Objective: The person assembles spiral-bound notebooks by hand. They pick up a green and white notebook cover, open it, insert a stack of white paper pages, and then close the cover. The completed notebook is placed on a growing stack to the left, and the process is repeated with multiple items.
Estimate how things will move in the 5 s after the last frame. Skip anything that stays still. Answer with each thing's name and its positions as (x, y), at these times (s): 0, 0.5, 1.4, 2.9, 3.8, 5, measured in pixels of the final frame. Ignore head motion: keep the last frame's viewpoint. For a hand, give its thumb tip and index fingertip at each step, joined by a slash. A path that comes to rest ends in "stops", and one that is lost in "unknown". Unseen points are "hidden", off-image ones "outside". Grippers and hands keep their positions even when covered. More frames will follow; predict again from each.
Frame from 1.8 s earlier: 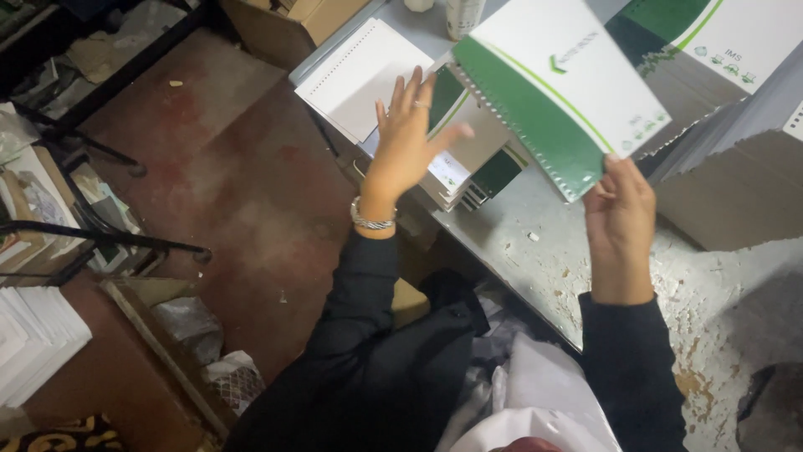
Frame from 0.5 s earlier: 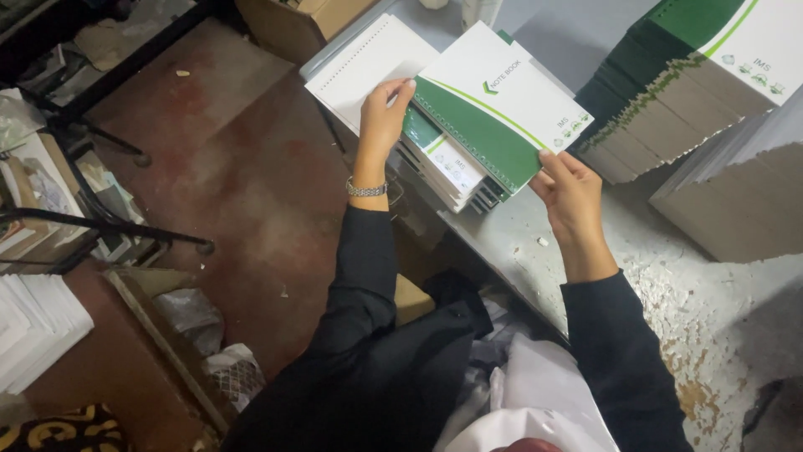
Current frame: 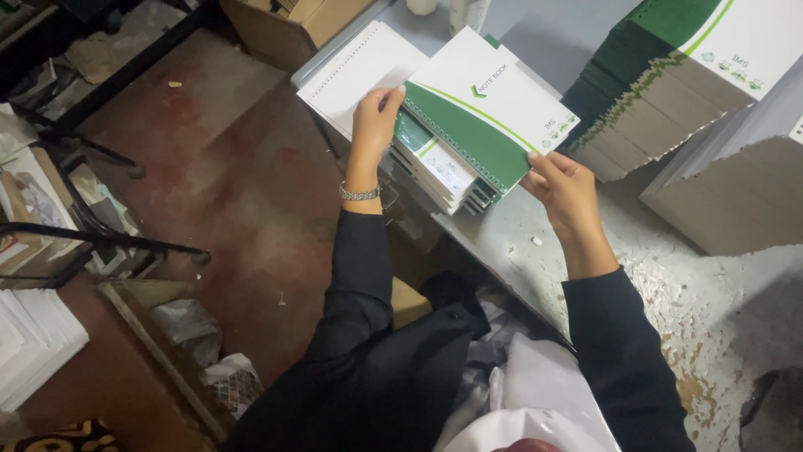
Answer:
green and white front cover: (728, 28) (728, 28) (666, 297) (593, 290) (599, 283) (599, 283)
white punched back cover: hidden outside outside (737, 380) outside outside
left hand: (402, 93)/(398, 98) (405, 87)/(397, 94) (593, 317)/(619, 294) (558, 309)/(540, 309) (566, 340)/(553, 358) (651, 442)/outside
right hand: (530, 158)/(534, 158) (560, 147)/(556, 162) (634, 381)/(628, 337) (673, 425)/(682, 415) outside outside

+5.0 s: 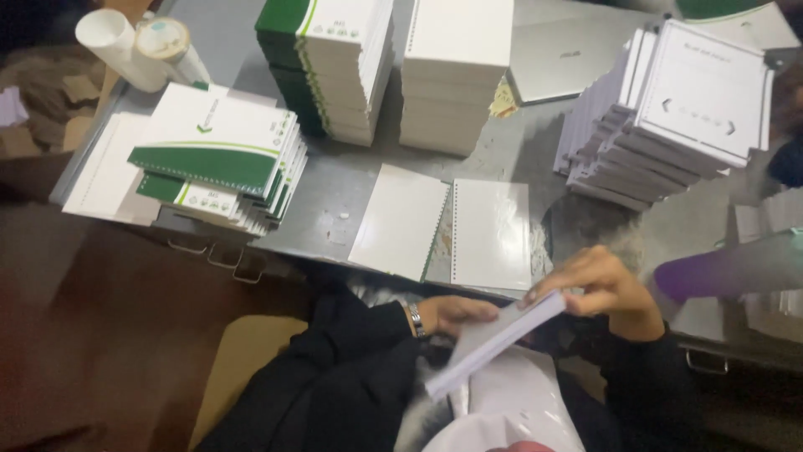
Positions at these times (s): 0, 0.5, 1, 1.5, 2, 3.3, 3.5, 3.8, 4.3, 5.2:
white punched back cover: (491, 234) (491, 234) (491, 234) (491, 234) (491, 234) (493, 230) (496, 240) (499, 241) (470, 212) (513, 234)
bundle of white punched pages: (494, 342) (507, 252) (539, 233) (518, 243) (510, 257) (579, 284) (619, 289) (591, 275) (528, 253) (532, 239)
left hand: (498, 307)/(510, 326) (455, 240)/(457, 224) (481, 225)/(477, 209) (469, 235)/(457, 200) (472, 231)/(478, 209) (483, 228)/(486, 179) (487, 243)/(482, 187) (475, 217)/(465, 212) (453, 230)/(453, 205) (489, 220)/(473, 201)
right hand: (558, 307)/(536, 300) (605, 255)/(548, 239) (567, 279)/(576, 275) (541, 278)/(557, 267) (530, 275)/(546, 243) (598, 320)/(607, 305) (625, 339)/(639, 320) (598, 319)/(611, 301) (540, 283)/(549, 270) (550, 271)/(558, 258)

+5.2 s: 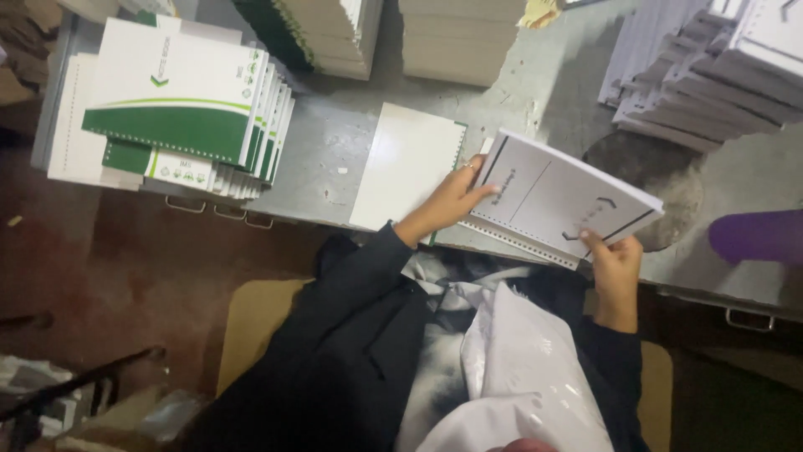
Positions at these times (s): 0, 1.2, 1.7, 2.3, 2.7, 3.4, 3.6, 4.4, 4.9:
bundle of white punched pages: (563, 197) (550, 222) (550, 221) (552, 222) (555, 196) (550, 199) (565, 196) (560, 214) (557, 216)
left hand: (510, 184)/(492, 153) (479, 194)/(491, 180) (485, 194)/(496, 178) (485, 194)/(496, 186) (479, 182)/(473, 189) (485, 183)/(482, 176) (488, 180)/(488, 172) (488, 184)/(499, 168) (489, 184)/(500, 163)
right hand: (583, 228)/(594, 213) (595, 241)/(595, 236) (597, 244)/(597, 232) (599, 240)/(595, 231) (591, 237)/(598, 217) (583, 236)/(591, 217) (596, 234)/(602, 220) (585, 231)/(621, 205) (582, 231)/(637, 208)

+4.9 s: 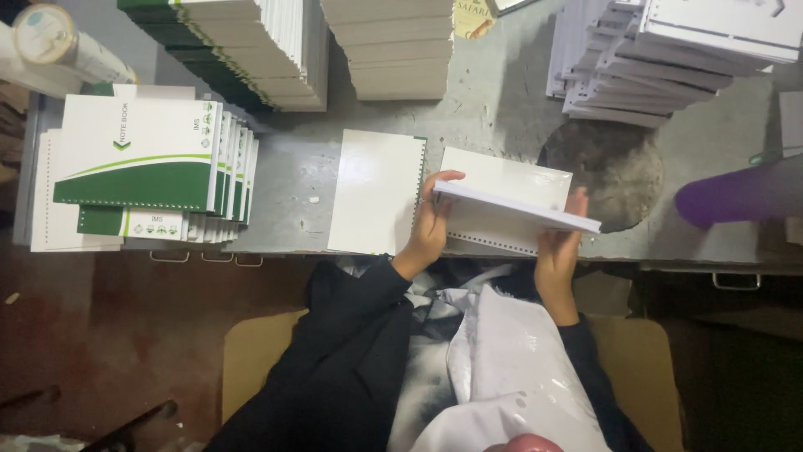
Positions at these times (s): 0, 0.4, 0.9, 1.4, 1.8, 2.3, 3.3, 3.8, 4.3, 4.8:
bundle of white punched pages: (514, 216) (514, 213) (513, 214) (514, 220) (517, 199) (507, 198) stops
left hand: (445, 195)/(452, 174) (444, 194)/(450, 169) (444, 198)/(446, 173) (439, 198)/(443, 187) (445, 198)/(440, 181) (449, 198)/(443, 179) (449, 197)/(440, 177) (448, 196)/(438, 177) (449, 196)/(439, 177) (447, 230)/(435, 192)
right hand: (543, 227)/(589, 197) (554, 225)/(575, 193) (558, 229)/(561, 209) (566, 234)/(565, 224) (559, 231)/(566, 216) (552, 233)/(559, 214) (553, 233)/(563, 213) (553, 229)/(568, 212) (552, 228)/(568, 211) (542, 253)/(567, 220)

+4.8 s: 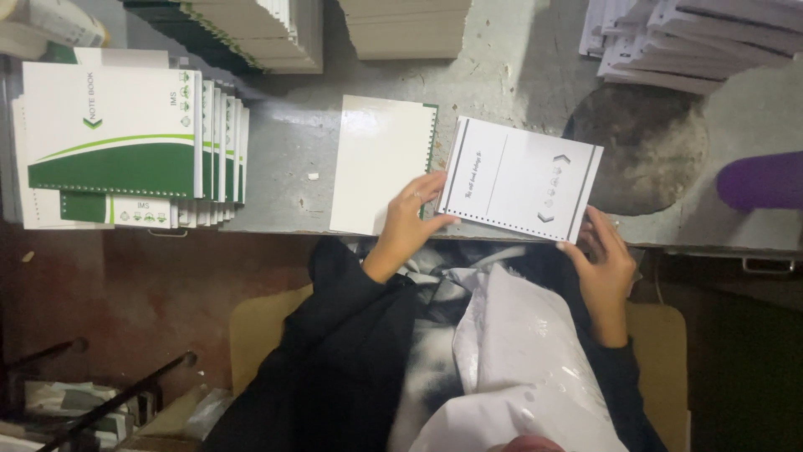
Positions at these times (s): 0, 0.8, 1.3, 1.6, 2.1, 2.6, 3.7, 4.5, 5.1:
green and white front cover: (381, 163) (381, 163) (381, 163) (381, 163) (381, 163) (381, 163) (381, 163) (389, 173) (539, 171)
left hand: (457, 217)/(445, 174) (452, 219)/(446, 191) (451, 219)/(446, 190) (451, 219)/(445, 190) (450, 219)/(445, 189) (451, 220)/(445, 190) (440, 217)/(422, 181) (270, 190)/(277, 157) (454, 199)/(447, 177)
right hand: (560, 242)/(593, 208) (559, 245)/(587, 218) (559, 245)/(591, 217) (559, 246)/(611, 213) (558, 246)/(609, 212) (563, 247)/(602, 215) (570, 248)/(598, 227) (440, 255)/(431, 233) (583, 227)/(611, 207)

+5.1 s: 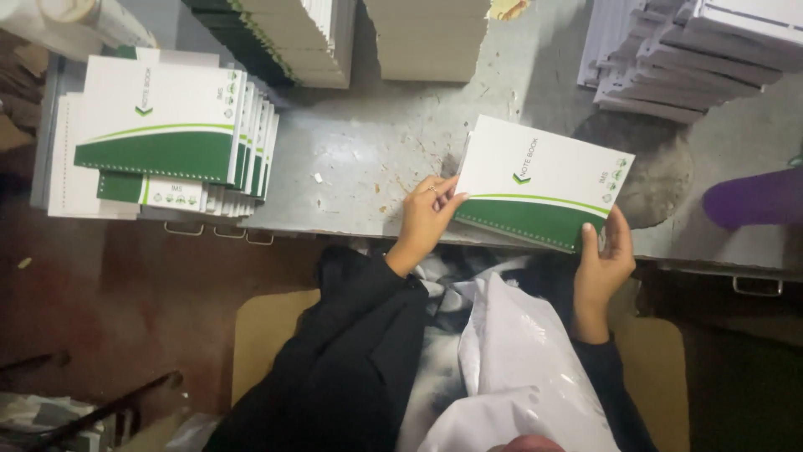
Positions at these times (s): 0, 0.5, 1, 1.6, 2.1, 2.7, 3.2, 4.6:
green and white front cover: (542, 183) (528, 188) (526, 188) (527, 187) (529, 184) (517, 215) (521, 219) (272, 188)
left hand: (466, 198)/(459, 178) (464, 199)/(457, 179) (462, 198)/(455, 179) (463, 197)/(456, 180) (454, 195)/(453, 192) (423, 233)/(430, 241) (471, 245)/(476, 248) (150, 199)/(174, 185)
right hand: (585, 226)/(609, 208) (574, 226)/(593, 206) (571, 225)/(592, 204) (573, 224)/(593, 203) (603, 246)/(628, 225) (581, 270)/(578, 266) (563, 265)/(567, 274) (304, 183)/(299, 164)

